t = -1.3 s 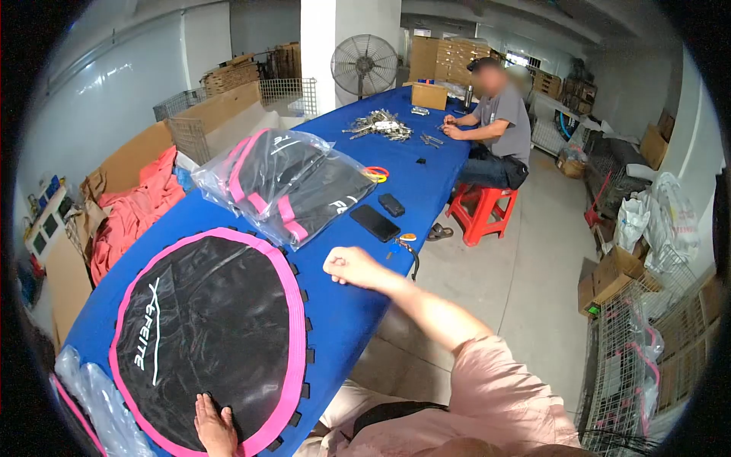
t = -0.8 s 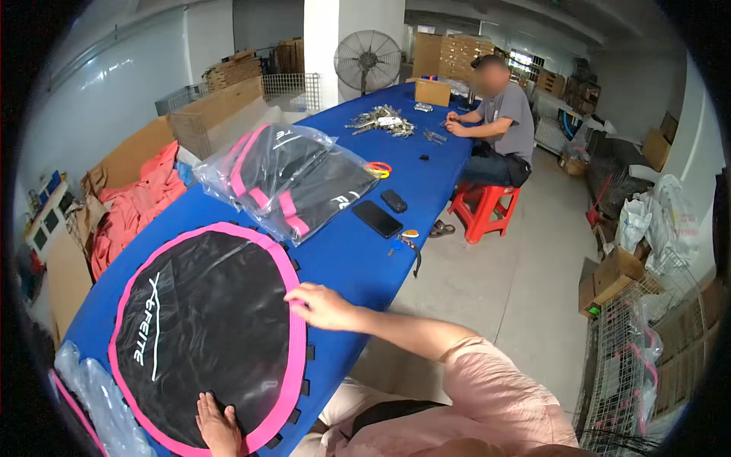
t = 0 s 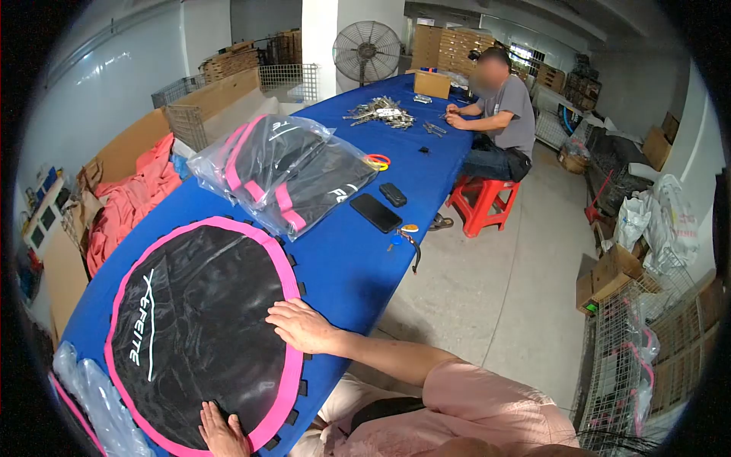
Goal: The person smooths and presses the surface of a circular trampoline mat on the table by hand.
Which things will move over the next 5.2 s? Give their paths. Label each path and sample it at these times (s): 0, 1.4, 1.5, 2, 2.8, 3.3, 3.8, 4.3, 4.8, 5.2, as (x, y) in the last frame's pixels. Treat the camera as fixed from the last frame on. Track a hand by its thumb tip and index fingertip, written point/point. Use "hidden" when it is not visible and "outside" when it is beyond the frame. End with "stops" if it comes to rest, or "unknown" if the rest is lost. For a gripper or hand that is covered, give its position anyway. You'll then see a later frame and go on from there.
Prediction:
left hand: (235, 417)/(209, 403) (214, 386)/(192, 374) (205, 389)/(183, 377) (232, 397)/(208, 382) (231, 407)/(205, 395) (203, 362)/(183, 352) (245, 332)/(227, 318) (165, 384)/(152, 378) (200, 355)/(183, 347) (241, 349)/(222, 334)

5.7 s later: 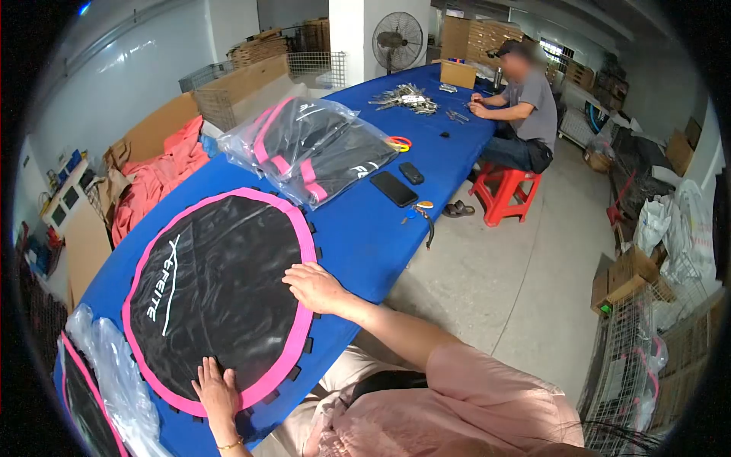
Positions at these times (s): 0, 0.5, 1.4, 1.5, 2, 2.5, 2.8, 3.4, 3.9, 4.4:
small black oval ring: hidden hidden hidden hidden (225, 362) (223, 363) (220, 364) (216, 371) (190, 318) (195, 296)
left hand: (229, 370)/(210, 358) (240, 379)/(219, 364) (242, 378)/(221, 362) (243, 379)/(221, 363) (242, 377)/(221, 363) (243, 377)/(220, 363) (242, 377)/(213, 365) (235, 403)/(215, 396) (235, 403)/(219, 399) (235, 403)/(221, 399)
right hand: (293, 290)/(286, 279) (293, 289)/(287, 279) (247, 354)/(234, 349) (228, 369)/(213, 363) (206, 384)/(198, 368) (235, 390)/(227, 370) (265, 372)/(257, 370) (239, 367)/(217, 367) (206, 318)/(190, 317) (192, 330)/(180, 326)

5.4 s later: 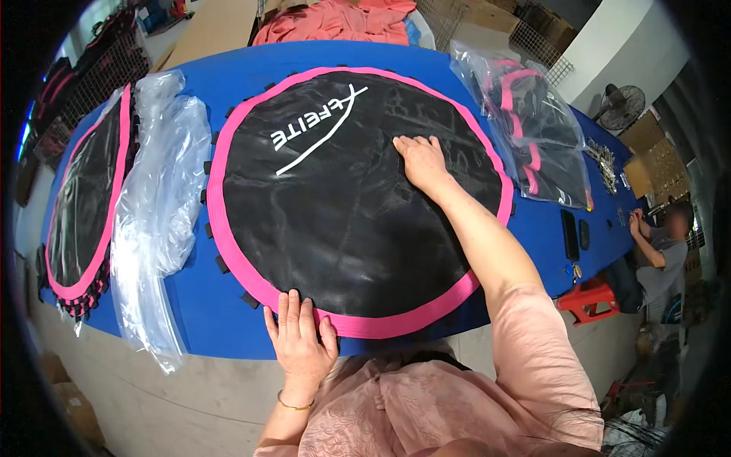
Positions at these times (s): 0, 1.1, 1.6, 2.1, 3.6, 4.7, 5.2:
small black oval ring: (397, 138) hidden (457, 156) hidden hidden (397, 146) hidden
right hand: (410, 155)/(397, 139) (487, 161)/(477, 147) (464, 170)/(455, 160) (368, 175)/(358, 161) (268, 241)/(252, 224) (410, 164)/(398, 148) (393, 153)/(382, 140)

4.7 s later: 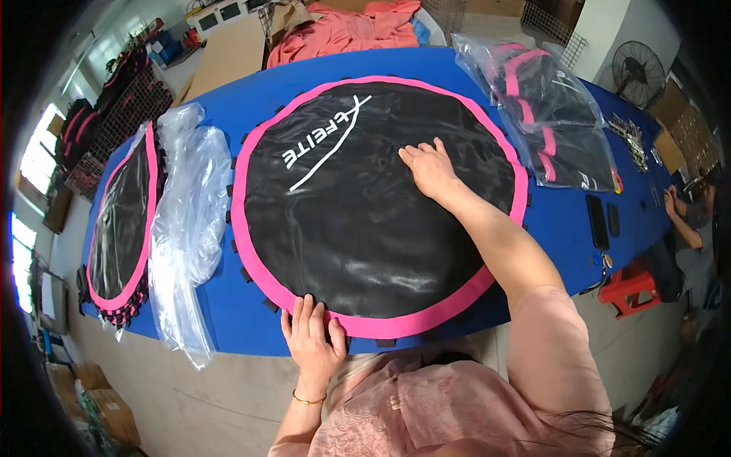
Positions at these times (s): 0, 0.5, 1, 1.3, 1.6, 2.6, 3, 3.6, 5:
small black oval ring: (402, 150) hidden hidden hidden hidden hidden hidden (398, 167) hidden
right hand: (417, 166)/(403, 151) (399, 157)/(388, 145) (376, 262)/(354, 245) (420, 219)/(397, 202) (419, 168)/(401, 154) (365, 292)/(348, 276) (475, 264)/(454, 248) (421, 178)/(401, 169) (479, 288)/(448, 282)

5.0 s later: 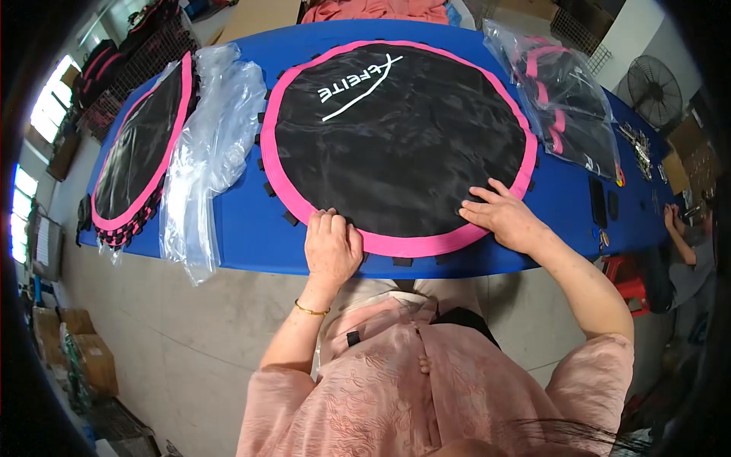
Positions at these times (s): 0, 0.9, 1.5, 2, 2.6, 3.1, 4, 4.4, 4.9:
small black oval ring: hidden hidden hidden (451, 190) (466, 185) (480, 194) hidden hidden hidden
left hand: (350, 226)/(342, 221) (350, 227)/(342, 219) (348, 226)/(344, 220) (330, 218)/(318, 208) (431, 221)/(428, 198) (490, 226)/(479, 195) (437, 188)/(425, 160) (369, 138)/(352, 120) (399, 152)/(390, 131)
right hand: (490, 222)/(462, 212) (377, 124)/(364, 118) (462, 172)/(440, 157) (457, 212)/(451, 195) (496, 196)/(491, 175) (506, 198)/(505, 183) (495, 205)/(502, 181) (498, 202)/(502, 182) (490, 211)/(485, 193)

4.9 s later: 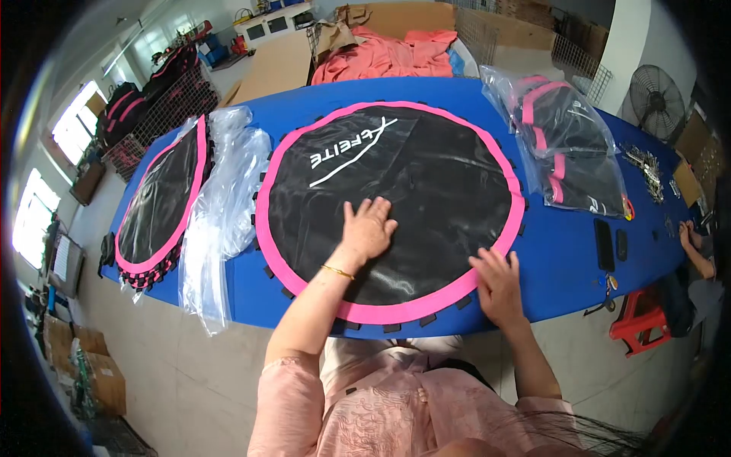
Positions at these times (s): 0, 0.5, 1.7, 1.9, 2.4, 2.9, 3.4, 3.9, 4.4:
left hand: (393, 223)/(386, 202) (359, 235)/(349, 212) (331, 214)/(323, 199) (306, 214)/(298, 202) (441, 251)/(437, 225) (335, 216)/(326, 199) (364, 269)/(362, 245) (381, 287)/(376, 259) (386, 290)/(380, 264)
right hand: (480, 278)/(475, 261) (446, 316)/(441, 305) (492, 282)/(492, 269) stops

